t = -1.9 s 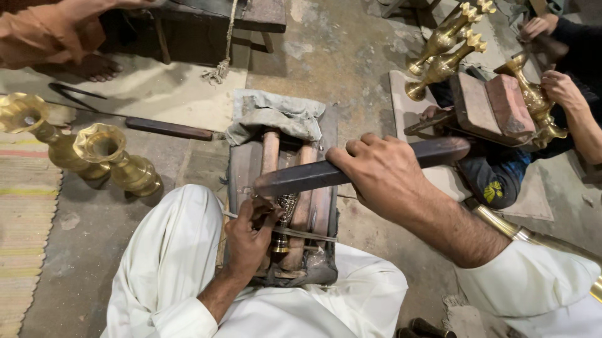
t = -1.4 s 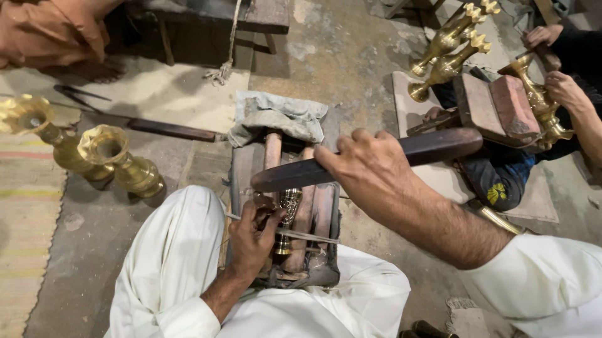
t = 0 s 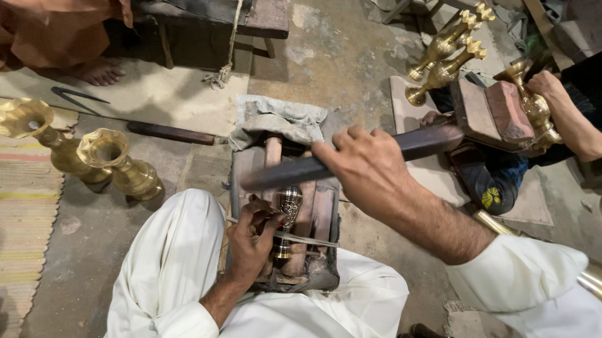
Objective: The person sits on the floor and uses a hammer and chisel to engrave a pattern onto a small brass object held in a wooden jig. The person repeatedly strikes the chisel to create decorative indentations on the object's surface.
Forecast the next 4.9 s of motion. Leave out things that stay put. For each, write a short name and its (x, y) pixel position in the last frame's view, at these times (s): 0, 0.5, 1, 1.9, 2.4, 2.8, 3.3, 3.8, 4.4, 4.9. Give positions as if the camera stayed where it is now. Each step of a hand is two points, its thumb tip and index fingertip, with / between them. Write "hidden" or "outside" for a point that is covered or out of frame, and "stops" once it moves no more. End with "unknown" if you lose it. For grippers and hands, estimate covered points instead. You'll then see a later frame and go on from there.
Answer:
dark wooden mallet stick: (353, 160) (321, 169) (305, 190) (328, 194) (370, 200) (376, 194) (378, 193) (377, 187) stops
small metal chisel: (264, 210) (251, 206) (255, 215) (275, 200) (288, 210) (288, 207) stops
left hand: (277, 216)/(268, 208) (268, 216)/(259, 205) (265, 236)/(260, 220) (282, 219)/(279, 200) (285, 223)/(288, 202) (286, 221)/(287, 200) (289, 221)/(291, 200) (285, 219)/(285, 197) (288, 219)/(288, 196) (287, 221)/(289, 200)
right hand: (339, 159)/(327, 146) (315, 181)/(315, 160) (280, 199)/(292, 187) (312, 203)/(313, 189) (359, 206)/(361, 184) (377, 201)/(365, 180) (380, 198)/(370, 178) (378, 196)/(367, 173) stops

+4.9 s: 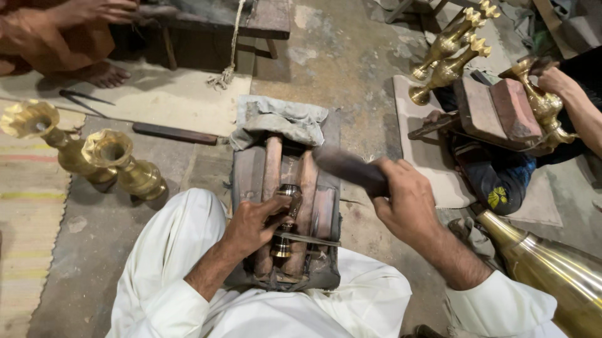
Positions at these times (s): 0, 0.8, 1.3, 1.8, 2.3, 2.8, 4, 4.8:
dark wooden mallet stick: (376, 181) (383, 186) (384, 188) (368, 252) (344, 287) (339, 282) (341, 290) (350, 249)
small metal chisel: (292, 205) (292, 206) (291, 206) (235, 199) (255, 206) (258, 207) (239, 199) (235, 228)
left hand: (288, 220)/(290, 199) (287, 220)/(290, 199) (277, 219)/(289, 200) (249, 216)/(242, 198) (270, 221)/(263, 205) (273, 223)/(265, 207) (254, 220)/(249, 205) (246, 239)/(243, 216)
right hand: (380, 194)/(371, 171) (380, 194)/(370, 171) (385, 195)/(370, 175) (358, 240)/(352, 243) (330, 258)/(327, 249) (313, 242)/(314, 239) (320, 253)/(325, 242) (336, 247)/(334, 242)

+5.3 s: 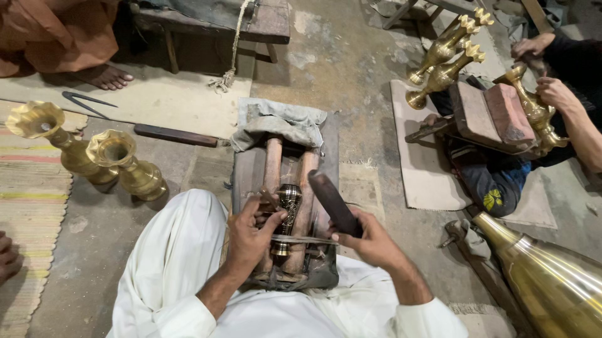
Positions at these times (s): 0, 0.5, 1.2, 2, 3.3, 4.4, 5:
dark wooden mallet stick: (342, 218) (343, 187) (361, 171) (367, 166) (345, 165) (373, 159) (311, 186)
small metal chisel: (271, 202) (273, 208) (274, 212) (275, 210) (278, 202) (278, 198) (243, 195)
left hand: (283, 214)/(277, 201) (284, 218)/(276, 204) (283, 218)/(276, 206) (283, 221)/(278, 203) (283, 217)/(280, 200) (283, 214)/(282, 198) (257, 214)/(250, 195)
right hand: (331, 239)/(330, 221) (349, 195)/(341, 179) (364, 177)/(353, 164) (361, 165)/(353, 157) (353, 174)/(342, 160) (366, 160)/(354, 152) (295, 198)/(308, 185)

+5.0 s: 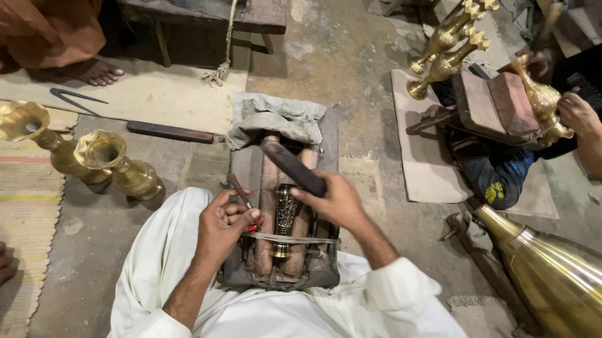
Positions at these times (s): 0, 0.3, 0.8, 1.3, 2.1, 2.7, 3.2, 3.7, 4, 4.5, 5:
dark wooden mallet stick: (310, 183) (303, 184) (332, 194) (364, 217) (384, 213) (385, 215) (395, 213) (387, 216) (375, 206) (388, 195) (396, 188)
small metal chisel: (241, 193) (238, 194) (278, 180) (318, 188) (319, 188) (321, 189) (321, 190) (307, 179) (298, 187) (301, 188) (302, 191)
left hand: (255, 213)/(248, 194) (251, 215)/(246, 195) (278, 200)/(278, 181) (301, 201)/(318, 180) (303, 200)/(317, 181) (304, 199)/(319, 183) (300, 197)/(318, 184) (301, 192)/(311, 171) (294, 201)/(300, 183) stops
right hand: (294, 196)/(307, 182) (278, 194)/(294, 182) (313, 204)/(321, 196) (349, 224)/(359, 212) (379, 217)/(384, 195) (380, 218)/(386, 198) (380, 218)/(393, 207) (380, 223)/(381, 202) (368, 210)/(370, 193) (393, 201)/(381, 177) (390, 196)/(392, 170)

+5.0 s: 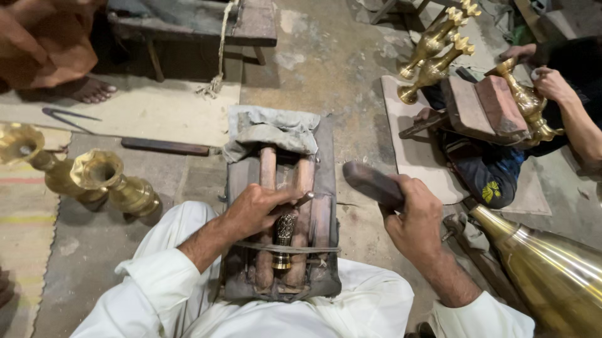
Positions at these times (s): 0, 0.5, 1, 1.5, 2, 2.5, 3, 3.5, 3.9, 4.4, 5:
dark wooden mallet stick: (392, 194) (389, 205) (391, 209) (404, 205) (308, 191) (305, 193) (350, 219) (382, 209) (382, 206) (397, 197) (387, 207)
small metal chisel: (300, 201) (298, 203) (298, 204) (291, 197) (249, 190) (233, 211) (293, 195) (307, 197) stops
left hand: (292, 212)/(300, 195) (290, 212)/(301, 196) (283, 214)/(301, 198) (289, 205)/(296, 189) (263, 210)/(259, 192) (246, 230)/(242, 210) (293, 212)/(297, 192) (296, 210)/(305, 190) stops
right hand: (387, 203)/(388, 177) (389, 210)/(383, 189) (392, 217)/(386, 193) (395, 204)/(380, 190) (290, 208)/(305, 193) (283, 209)/(287, 197) (336, 228)/(335, 209) (374, 215)/(381, 197) (379, 212)/(379, 191) (383, 212)/(385, 192) (387, 214)/(389, 192)

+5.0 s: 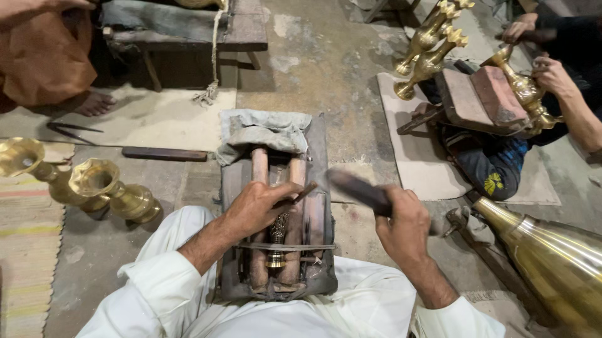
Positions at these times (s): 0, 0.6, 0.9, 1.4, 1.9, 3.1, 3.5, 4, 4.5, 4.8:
dark wooden mallet stick: (381, 202) (365, 201) (366, 183) (369, 174) (362, 173) (351, 183) (362, 169) (353, 164) (365, 169) (357, 168)
small metal chisel: (302, 193) (285, 197) (282, 198) (283, 200) (285, 197) (269, 201) (271, 202) (272, 198) stops
left hand: (293, 210)/(301, 189) (281, 211)/(281, 191) (282, 213)/(279, 194) (281, 212)/(280, 192) (281, 213)/(282, 194) (278, 215)/(272, 199) (277, 214)/(271, 198) (278, 214)/(275, 197) stops
right hand: (381, 208)/(382, 186) (358, 209)/(358, 193) (368, 190)/(355, 169) (365, 177)/(353, 161) (368, 180)/(356, 161) (355, 194)/(344, 170) (354, 169)/(337, 158) (354, 170)/(337, 156) (357, 173)/(343, 161) (354, 174)/(344, 161)

